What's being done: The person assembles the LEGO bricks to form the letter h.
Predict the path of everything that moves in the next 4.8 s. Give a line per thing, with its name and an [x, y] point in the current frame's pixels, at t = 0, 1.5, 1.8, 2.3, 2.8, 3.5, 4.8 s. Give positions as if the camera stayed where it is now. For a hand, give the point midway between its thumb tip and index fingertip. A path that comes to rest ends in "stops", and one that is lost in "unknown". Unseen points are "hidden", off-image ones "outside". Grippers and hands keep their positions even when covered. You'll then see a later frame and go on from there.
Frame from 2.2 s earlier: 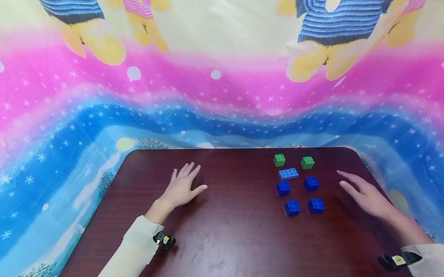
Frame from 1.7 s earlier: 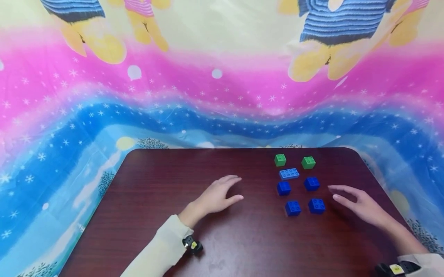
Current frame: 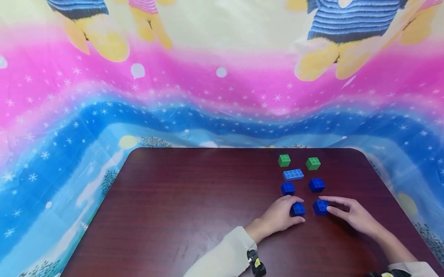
dark blue square brick: [298, 209] [286, 210] stops
dark blue square brick: [321, 207] [319, 207] [317, 207] [306, 207] [296, 208] [291, 207] [289, 206]
left hand: [308, 211] [292, 212] stops
right hand: [326, 203] [323, 205] [319, 205] [309, 205] [299, 205] [295, 205] [291, 205]

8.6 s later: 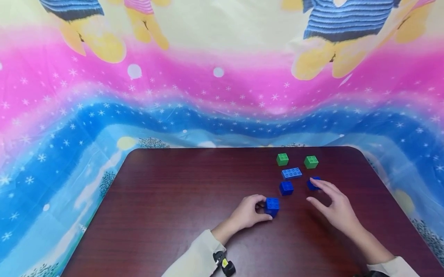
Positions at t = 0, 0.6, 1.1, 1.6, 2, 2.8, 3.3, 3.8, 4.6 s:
dark blue square brick: [271, 212] [258, 211] [249, 210] [236, 208] [224, 204] [218, 203] stops
dark blue square brick: [273, 204] [259, 203] [249, 202] [236, 199] [224, 197] [216, 193] stops
left hand: [273, 213] [260, 212] [250, 211] [238, 207] [226, 205] [217, 193] [220, 182] [237, 180] [272, 183]
right hand: [312, 190] [324, 182] [324, 182] [320, 182] stops

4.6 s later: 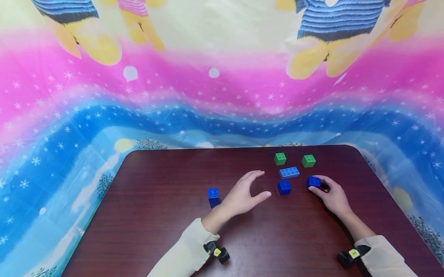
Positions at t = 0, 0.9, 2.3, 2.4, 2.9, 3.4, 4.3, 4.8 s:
dark blue square brick: [314, 182] [313, 182] [313, 182] [313, 182] [313, 182] [313, 185] [299, 187] [291, 189]
left hand: [270, 183] [286, 187] [287, 189] [287, 189] [286, 194] stops
right hand: [316, 182] [316, 182] [316, 182] [316, 182] [315, 182] [315, 184] [300, 187] [292, 189]

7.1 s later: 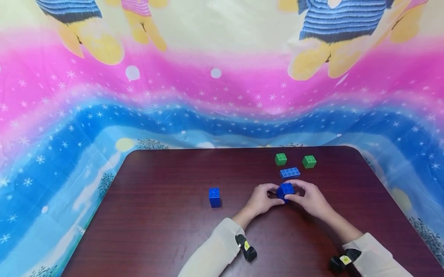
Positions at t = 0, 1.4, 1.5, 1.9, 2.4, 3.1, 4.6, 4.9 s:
left hand: [286, 196] [287, 196] [286, 196] [287, 195] [286, 196] [276, 196] [225, 225] [207, 222]

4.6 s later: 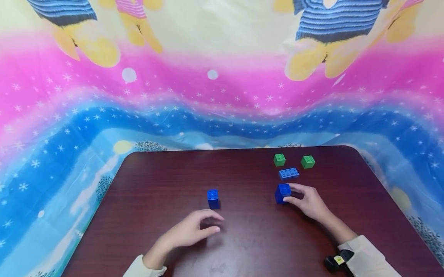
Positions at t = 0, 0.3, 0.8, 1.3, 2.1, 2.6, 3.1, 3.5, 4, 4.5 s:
dark blue square brick: [214, 205] [214, 205] [214, 205] [214, 205] [218, 205] [223, 205] [229, 204] [235, 203] [237, 203] [241, 203]
dark blue square brick: [213, 196] [213, 196] [213, 196] [213, 196] [217, 196] [221, 195] [228, 195] [234, 194] [236, 194] [240, 194]
dark blue square brick: [280, 199] [280, 199] [280, 199] [281, 199] [280, 198] [280, 198] [274, 200] [268, 201] [260, 203] [258, 203]
dark blue square brick: [284, 190] [284, 190] [284, 190] [284, 189] [284, 190] [284, 190] [278, 191] [271, 193] [262, 194] [259, 194]
left hand: [223, 227] [205, 224] [201, 204] [210, 199] [218, 200] [223, 200] [230, 199] [235, 199] [237, 199] [240, 199]
right hand: [288, 193] [288, 193] [288, 193] [287, 193] [287, 194] [286, 194] [279, 196] [272, 197] [263, 199] [260, 199]

